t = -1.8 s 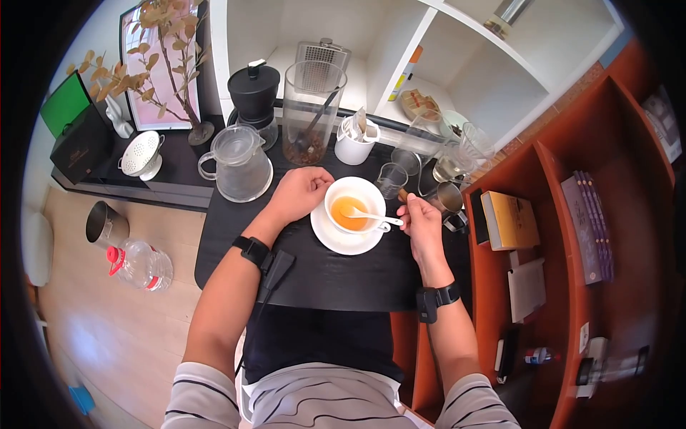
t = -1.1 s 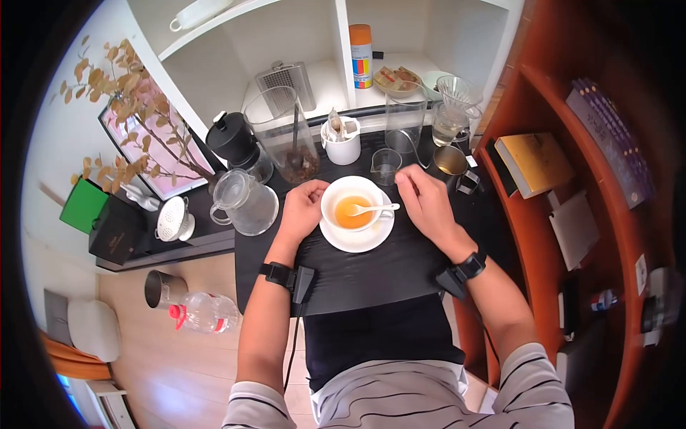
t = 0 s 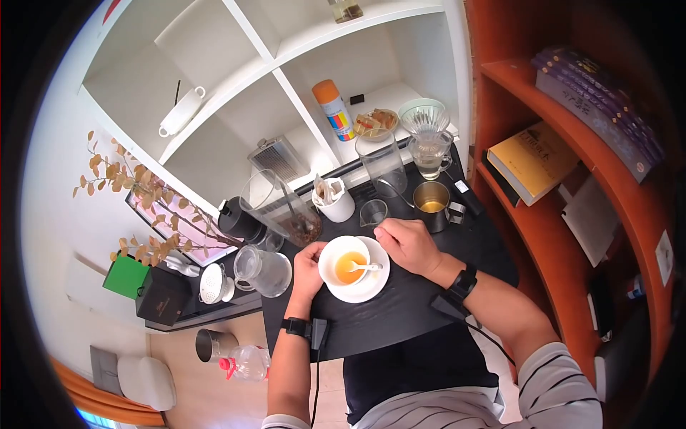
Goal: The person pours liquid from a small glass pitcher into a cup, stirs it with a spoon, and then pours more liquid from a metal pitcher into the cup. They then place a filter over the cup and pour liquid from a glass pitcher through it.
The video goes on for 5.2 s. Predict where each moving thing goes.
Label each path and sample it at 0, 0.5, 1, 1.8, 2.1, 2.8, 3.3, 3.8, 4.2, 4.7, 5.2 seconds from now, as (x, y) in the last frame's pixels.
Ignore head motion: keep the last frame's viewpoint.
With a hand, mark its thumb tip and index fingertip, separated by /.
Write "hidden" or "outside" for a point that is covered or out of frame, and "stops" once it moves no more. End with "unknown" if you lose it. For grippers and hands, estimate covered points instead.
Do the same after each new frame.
white spoon: (364, 267) (364, 267) (364, 267) (360, 263) (353, 249) (355, 256) (357, 247) (350, 249) (359, 257) (347, 252) (350, 247)
right hand: (377, 231)/(389, 235) (377, 229)/(388, 234) (377, 230)/(389, 236) (363, 254)/(379, 255) (354, 220)/(372, 230) (358, 227)/(372, 241) (359, 230)/(368, 232) (353, 230)/(352, 233) (357, 223)/(357, 234) (356, 223)/(354, 232) (356, 229)/(355, 230)

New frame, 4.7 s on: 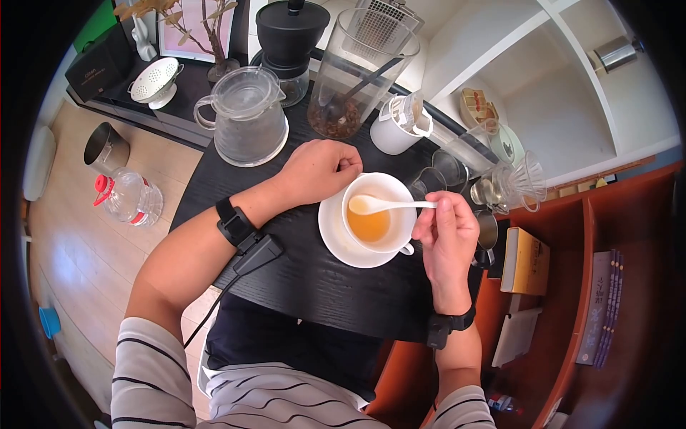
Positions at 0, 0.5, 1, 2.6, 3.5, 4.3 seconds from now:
white spoon: (389, 205) (401, 205) (400, 223) (394, 220) stops

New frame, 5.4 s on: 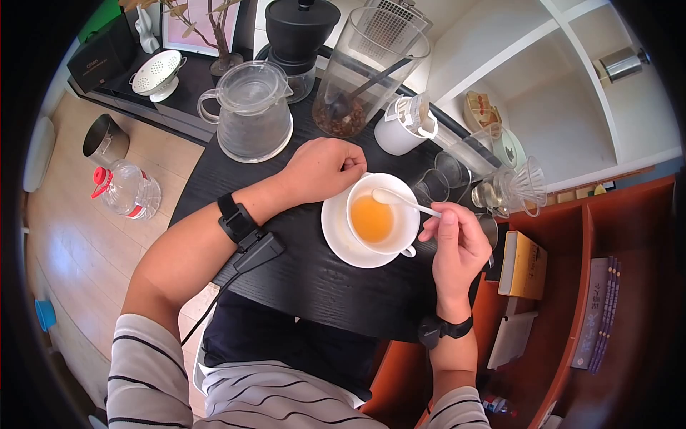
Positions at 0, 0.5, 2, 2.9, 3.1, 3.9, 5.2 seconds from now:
white spoon: (405, 203) (395, 220) (406, 223) (395, 223) (410, 227) (402, 206) (401, 235)
right hand: (444, 210)/(432, 202) (449, 200)/(428, 204) (460, 198)/(440, 205) (442, 199)/(424, 206) (462, 195)/(441, 204) (445, 208)/(437, 202) (445, 222)/(454, 208)

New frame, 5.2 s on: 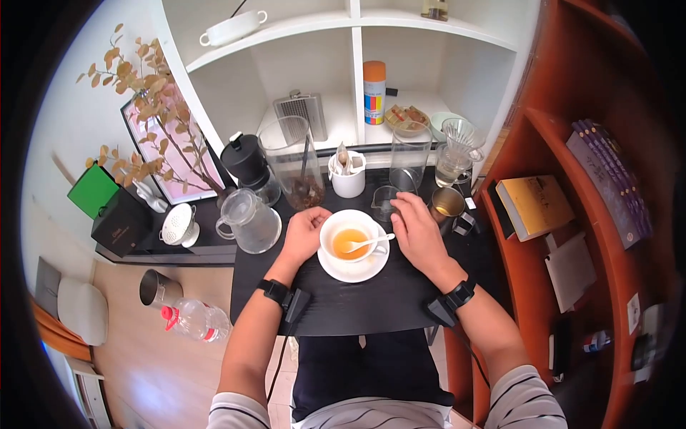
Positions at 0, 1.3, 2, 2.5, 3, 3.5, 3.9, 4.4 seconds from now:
right hand: (396, 217)/(396, 203) (394, 223)/(403, 202) (393, 221)/(407, 212) (388, 223)/(403, 214) (386, 226)/(397, 217) (386, 226)/(396, 217) (389, 223)/(397, 214) (389, 223)/(395, 210)

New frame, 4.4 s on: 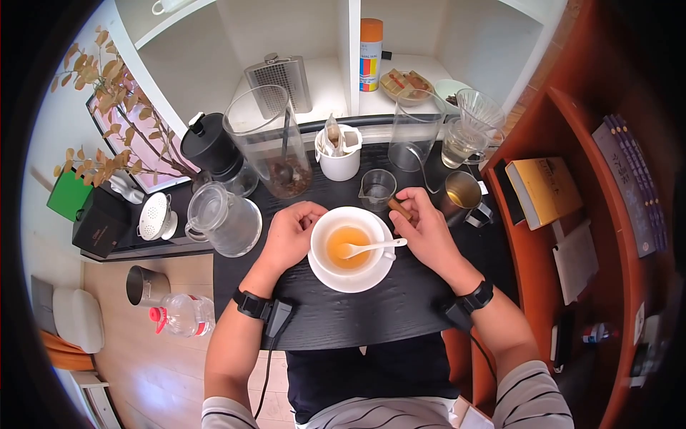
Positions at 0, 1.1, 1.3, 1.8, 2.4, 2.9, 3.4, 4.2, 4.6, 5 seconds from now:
metal gooseneck pitcher: (461, 195) (461, 195) (461, 195) (461, 195) (461, 195) (461, 195) (461, 195) (450, 208) (453, 210) (455, 203)
right hand: (392, 214)/(399, 199) (395, 210)/(397, 197) (395, 211)/(397, 199) (393, 212)/(397, 198) (391, 214)/(394, 200) (415, 205)/(420, 188) (489, 208)/(490, 200) (478, 196)/(488, 203) (482, 193)/(496, 195) (482, 176)/(497, 175)

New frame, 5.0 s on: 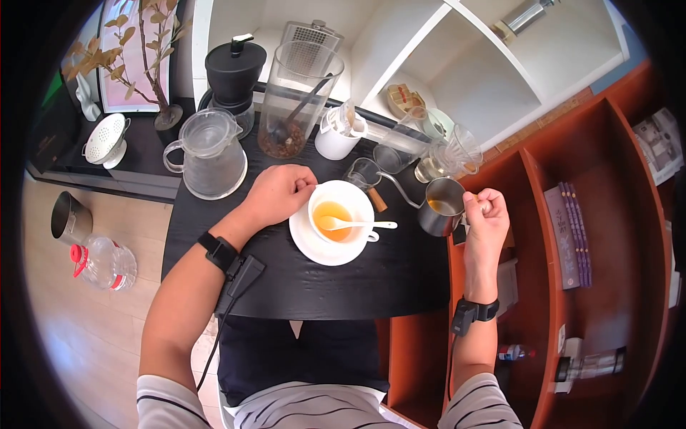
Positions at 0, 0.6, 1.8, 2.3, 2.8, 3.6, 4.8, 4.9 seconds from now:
metal gooseneck pitcher: (442, 206) (451, 192) (494, 172) (461, 180) (444, 183) (441, 192) (419, 196) (419, 196)
right hand: (468, 192)/(479, 195) (473, 173)/(486, 174) (522, 150)/(532, 149) (484, 155)/(495, 156) (463, 159)/(475, 160) (466, 170)/(476, 173) (460, 199)/(461, 198) (453, 203)/(455, 202)

